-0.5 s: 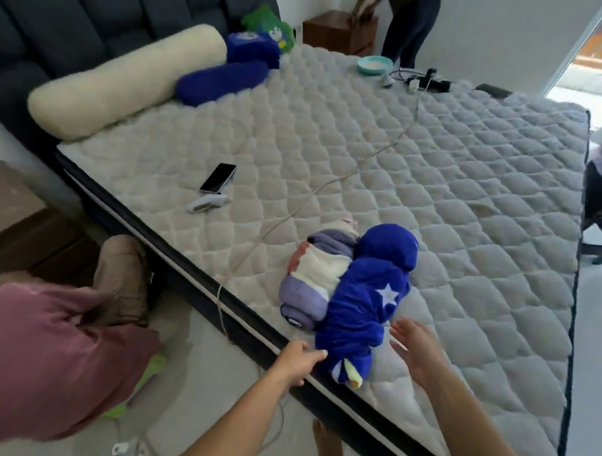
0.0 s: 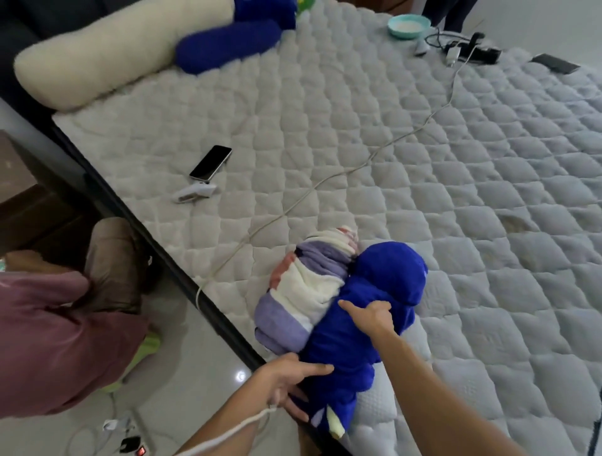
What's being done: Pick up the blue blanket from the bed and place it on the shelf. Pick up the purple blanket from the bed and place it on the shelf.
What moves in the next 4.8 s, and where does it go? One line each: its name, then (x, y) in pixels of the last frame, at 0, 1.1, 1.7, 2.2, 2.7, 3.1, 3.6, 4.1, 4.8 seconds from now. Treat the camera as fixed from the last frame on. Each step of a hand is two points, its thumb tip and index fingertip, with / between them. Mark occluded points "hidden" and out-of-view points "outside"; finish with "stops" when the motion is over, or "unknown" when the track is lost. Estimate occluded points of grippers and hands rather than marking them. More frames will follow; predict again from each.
blue rolled blanket with white star: (365, 324) (176, 406) hidden hidden hidden hidden hidden hidden hidden
left hand: (337, 371)/(318, 371) outside/(152, 452) unknown
right hand: (339, 296)/(388, 305) (168, 376)/(208, 312) unknown

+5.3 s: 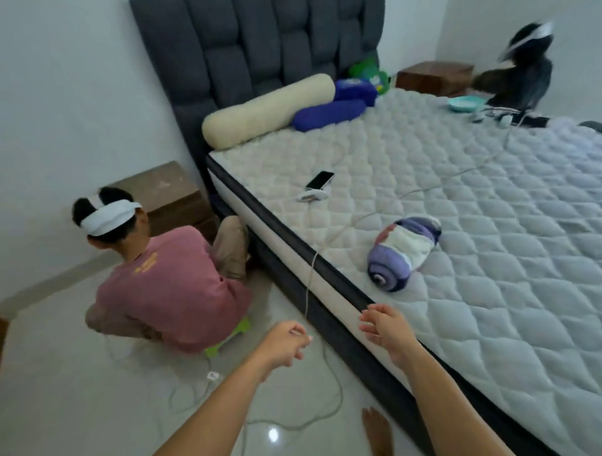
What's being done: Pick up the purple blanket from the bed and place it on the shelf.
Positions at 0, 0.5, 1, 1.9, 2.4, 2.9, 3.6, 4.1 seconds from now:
purple, pink and white rolled blanket: (404, 251) (407, 224) (408, 231) (382, 229) (148, 334) outside hidden hidden
left hand: (309, 339)/(306, 339) (376, 239)/(369, 241) (399, 241)/(384, 248) (373, 233)/(362, 242) (157, 353)/(146, 351) outside unknown
right hand: (364, 317)/(364, 310) (413, 233)/(417, 236) (402, 227)/(415, 238) (388, 228)/(386, 244) (171, 311)/(172, 309) outside unknown

